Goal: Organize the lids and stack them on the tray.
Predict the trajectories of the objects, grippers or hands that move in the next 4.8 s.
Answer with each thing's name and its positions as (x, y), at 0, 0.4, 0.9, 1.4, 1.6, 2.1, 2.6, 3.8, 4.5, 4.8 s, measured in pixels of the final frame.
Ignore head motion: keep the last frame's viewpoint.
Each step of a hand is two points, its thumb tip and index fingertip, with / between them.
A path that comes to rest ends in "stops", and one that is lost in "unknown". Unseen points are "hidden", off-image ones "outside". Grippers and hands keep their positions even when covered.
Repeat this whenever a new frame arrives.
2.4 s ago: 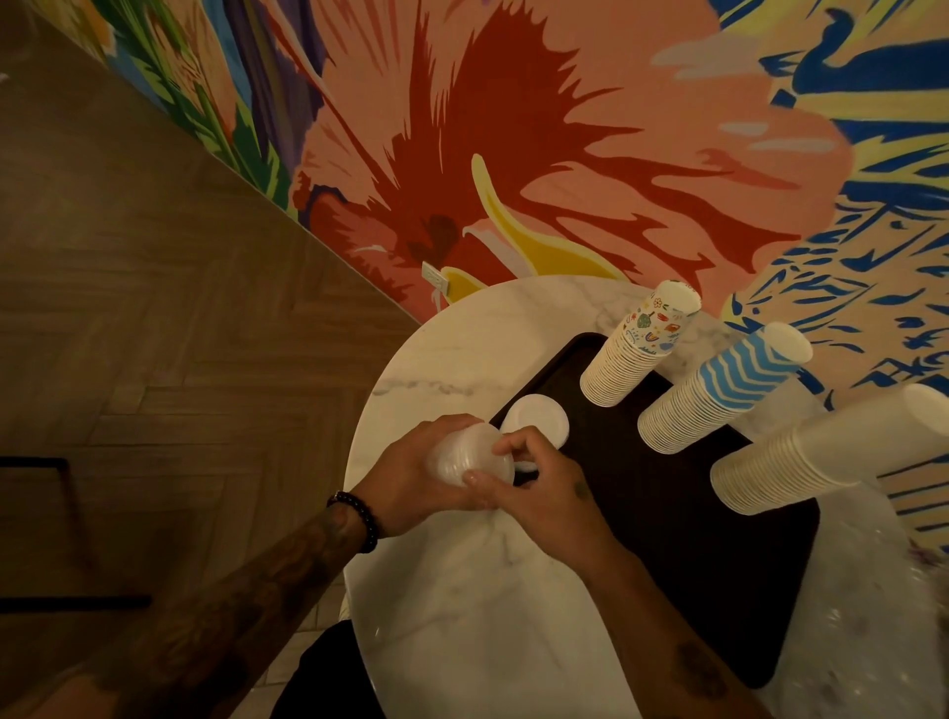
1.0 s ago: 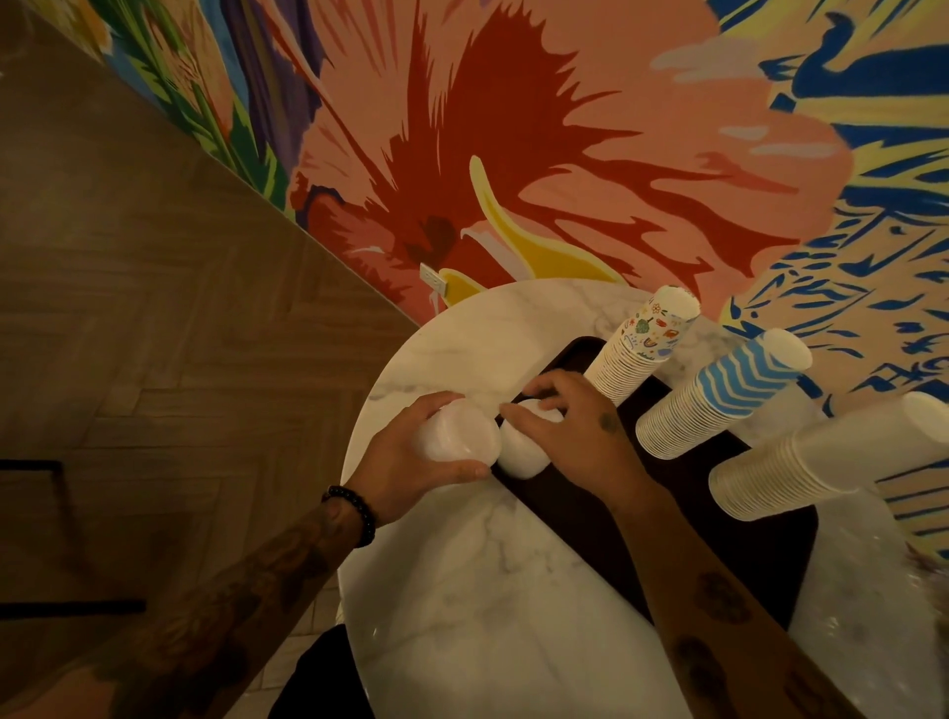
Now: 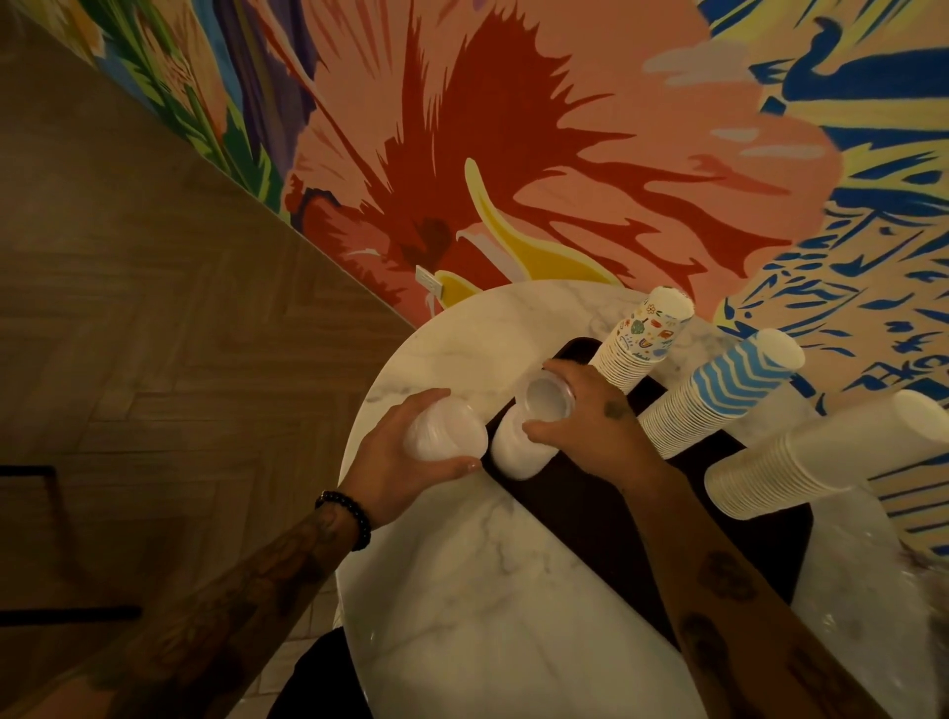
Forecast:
clear plastic lid: (544, 399) (532, 427) hidden hidden hidden hidden hidden hidden hidden hidden
clear plastic lid: hidden hidden hidden hidden (528, 395) (530, 426) hidden hidden hidden hidden
left hand: (478, 467)/(449, 393) (481, 468)/(447, 394) (497, 477)/(474, 394) (493, 477)/(471, 394) (484, 469)/(458, 390) (481, 467)/(445, 389) (492, 468)/(464, 390) (468, 466)/(439, 391) (478, 469)/(450, 389) (493, 478)/(471, 388)
right hand: (525, 422)/(545, 360) (515, 452)/(536, 392) (458, 446)/(484, 386) (471, 444)/(486, 386) (503, 413)/(527, 354) (513, 448)/(541, 385) (479, 424)/(500, 371) (516, 449)/(537, 383) (510, 424)/(541, 364) (450, 441)/(479, 378)

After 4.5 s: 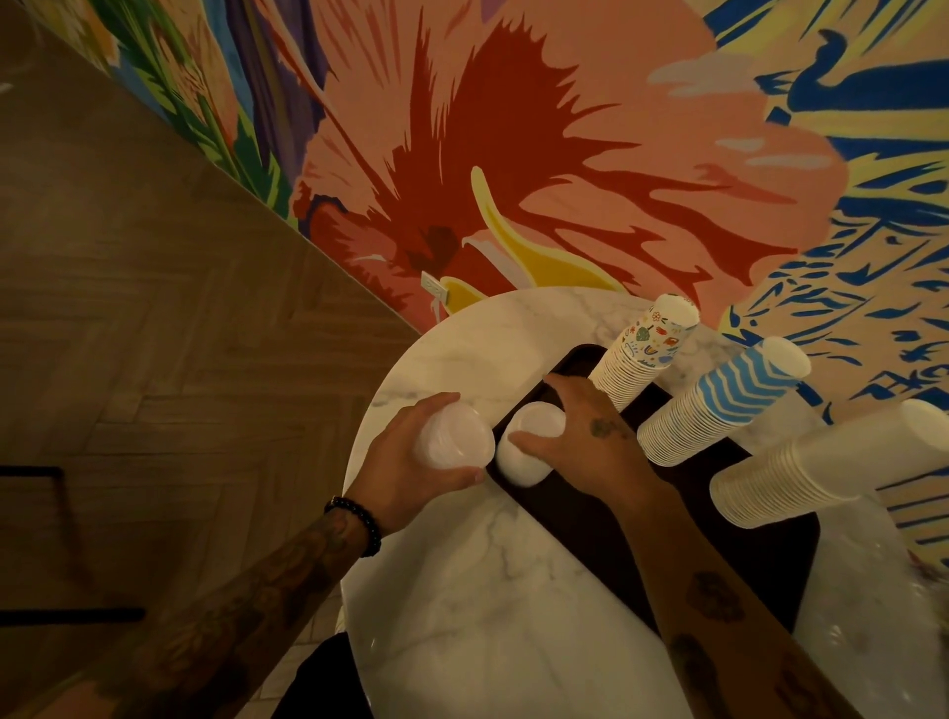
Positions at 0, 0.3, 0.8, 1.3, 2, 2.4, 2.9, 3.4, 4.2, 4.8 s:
bunch of clear plastic lids: (455, 439) (470, 435) (456, 440) (453, 442) (475, 443) (466, 448) (458, 442) (452, 441) (467, 441) (453, 436)
clear plastic lid: hidden hidden (509, 414) (540, 424) hidden hidden hidden hidden hidden hidden
clear plastic lid: hidden hidden hidden hidden hidden hidden (559, 398) (539, 424) hidden hidden
left hand: (483, 473)/(455, 393) (498, 482)/(476, 392) (487, 477)/(464, 398) (481, 479)/(452, 402) (502, 490)/(482, 404) (500, 493)/(479, 406) (485, 475)/(457, 399) (487, 478)/(451, 399) (497, 481)/(474, 399) (480, 473)/(447, 397)
right hand: (514, 429)/(546, 370) (455, 445)/(484, 383) (487, 433)/(504, 372) (517, 447)/(547, 389) (458, 458)/(485, 392) (463, 461)/(487, 399) (535, 416)/(559, 355) (517, 449)/(545, 378) (471, 453)/(488, 392) (525, 447)/(546, 386)

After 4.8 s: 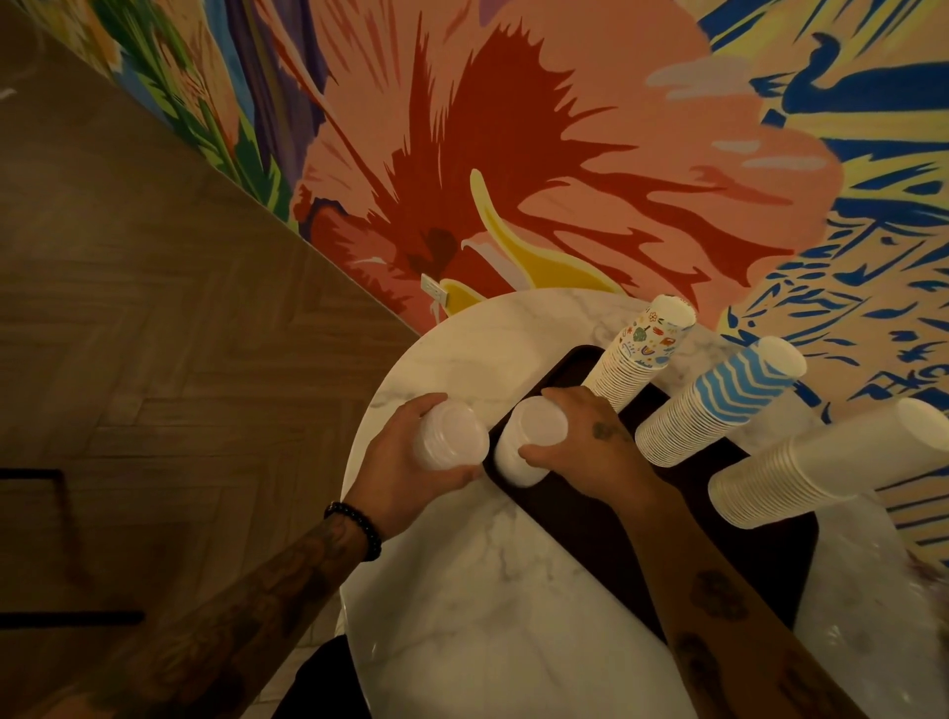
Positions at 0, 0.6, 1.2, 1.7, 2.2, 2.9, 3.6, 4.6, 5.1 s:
bunch of clear plastic lids: (451, 436) (463, 430) (459, 437) (455, 437) (461, 434) (483, 439) (461, 434) (483, 426) (453, 429)
clear plastic lid: hidden hidden (493, 412) (545, 421) hidden hidden hidden hidden hidden
left hand: (477, 473)/(445, 397) (490, 465)/(463, 385) (492, 472)/(461, 396) (484, 471)/(450, 394) (492, 465)/(455, 389) (509, 476)/(485, 394) (482, 467)/(455, 391) (500, 461)/(473, 379) (484, 457)/(449, 379)
right hand: (523, 447)/(544, 386) (470, 436)/(492, 378) (474, 438)/(496, 371) (528, 445)/(553, 384) (520, 438)/(553, 373) (476, 450)/(494, 389) (535, 414)/(553, 352) (465, 438)/(485, 363) (528, 418)/(546, 353)

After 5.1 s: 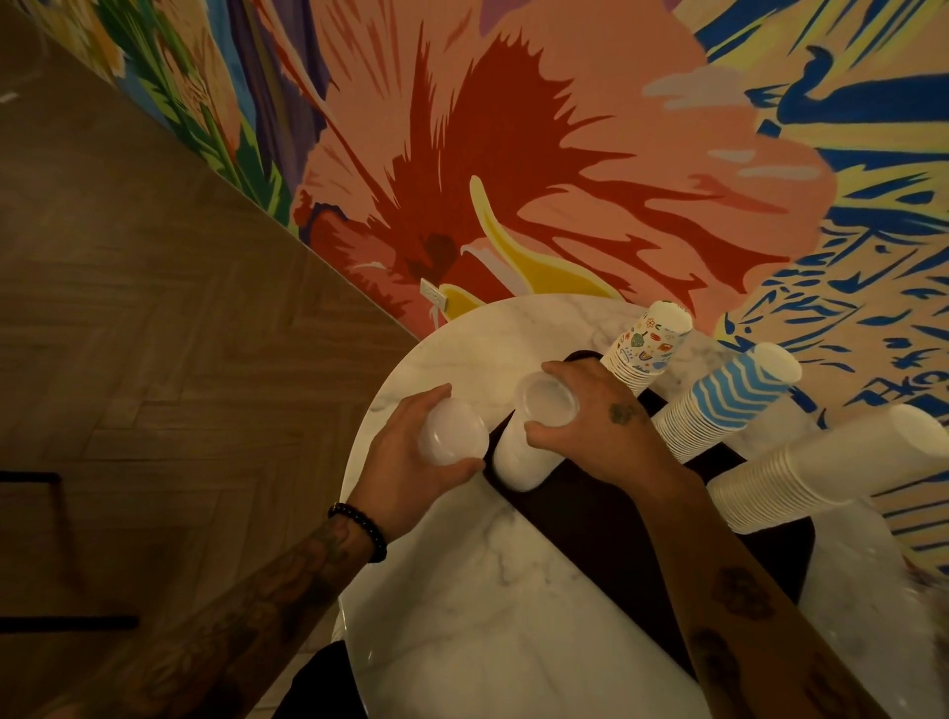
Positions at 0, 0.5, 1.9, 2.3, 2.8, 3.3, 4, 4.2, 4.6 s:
bunch of clear plastic lids: (452, 433) (451, 435) (489, 429) (482, 434) (455, 434) (461, 432) (480, 419) (483, 410) (489, 396)
clear plastic lid: (546, 402) (548, 422) hidden hidden hidden hidden hidden hidden hidden
left hand: (483, 461)/(449, 384) (481, 461)/(447, 384) (520, 470)/(492, 370) (506, 469)/(482, 379) (482, 462)/(449, 377) (487, 462)/(456, 378) (512, 453)/(479, 357) (511, 451)/(479, 351) (492, 437)/(478, 366)
right hand: (527, 422)/(545, 358) (529, 446)/(547, 385) (464, 453)/(494, 406) (483, 440)/(504, 407) (533, 427)/(559, 380) (526, 444)/(553, 393) (478, 414)/(503, 381) (463, 431)/(493, 381) (488, 407)/(504, 382)

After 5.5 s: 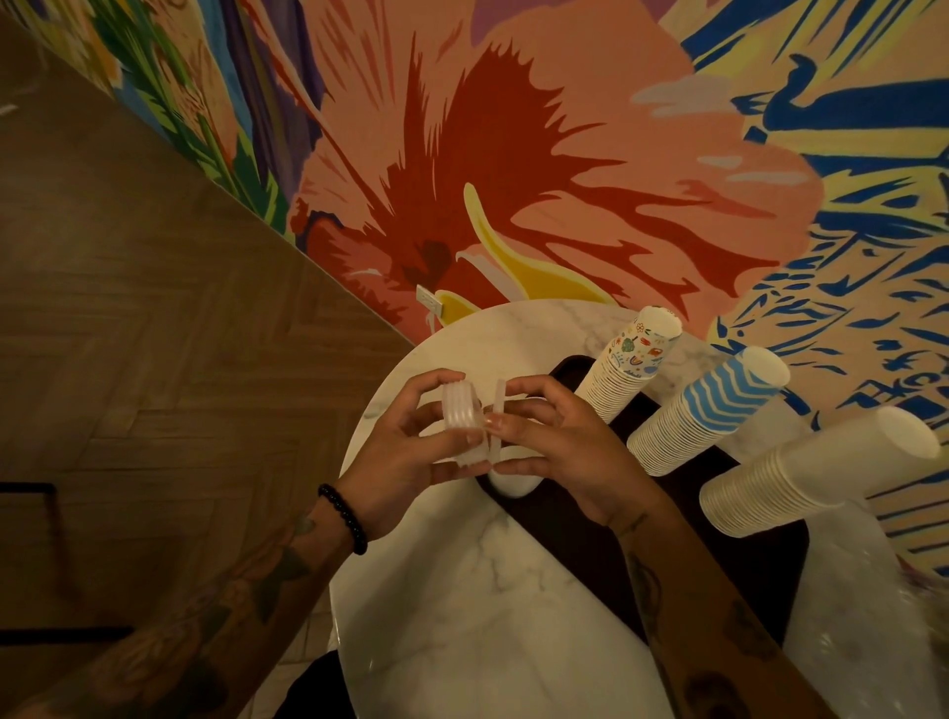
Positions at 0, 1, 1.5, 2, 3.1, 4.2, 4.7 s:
clear plastic lid: (497, 418) (539, 420) hidden hidden hidden hidden hidden
clear plastic lid: hidden hidden hidden (547, 389) (540, 418) hidden hidden
clear plastic lid: hidden hidden hidden hidden hidden (544, 383) (543, 416)
left hand: (477, 442)/(469, 381) (455, 421)/(459, 385) (468, 412)/(486, 400) (456, 398)/(473, 386) (462, 408)/(466, 385) (462, 400)/(482, 392) (453, 397)/(474, 390)
right hand: (490, 422)/(495, 389) (509, 426)/(541, 370) (468, 460)/(482, 384) (523, 414)/(547, 352) (510, 451)/(535, 409) (518, 413)/(539, 340) (517, 441)/(541, 382)

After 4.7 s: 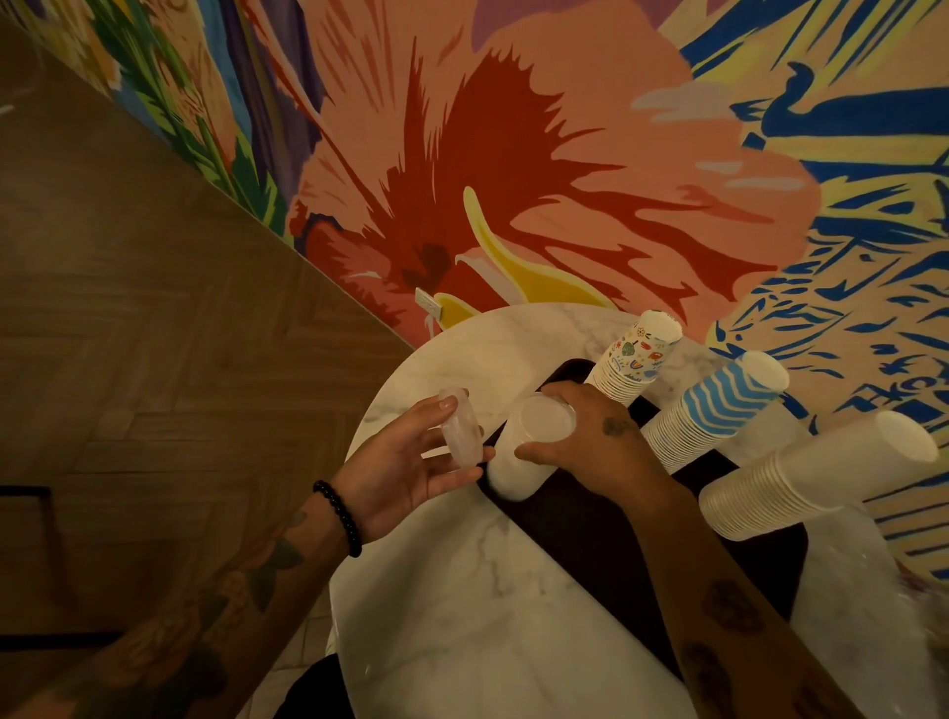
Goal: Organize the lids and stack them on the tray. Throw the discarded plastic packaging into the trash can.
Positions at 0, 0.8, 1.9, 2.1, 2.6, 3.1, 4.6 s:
bunch of clear plastic lids: (460, 427) (481, 423) (459, 424) (464, 423) (469, 422) (511, 395) hidden
left hand: (455, 401)/(476, 395) (469, 391)/(497, 399) (452, 393)/(476, 396) (458, 391)/(480, 396) (459, 390)/(482, 394) (499, 346)/(533, 367) (389, 544)/(406, 489)
right hand: (518, 445)/(542, 386) (472, 453)/(486, 372) (526, 447)/(547, 399) (523, 451)/(544, 409) (523, 458)/(543, 414) (495, 433)/(518, 342) (558, 512)/(596, 469)

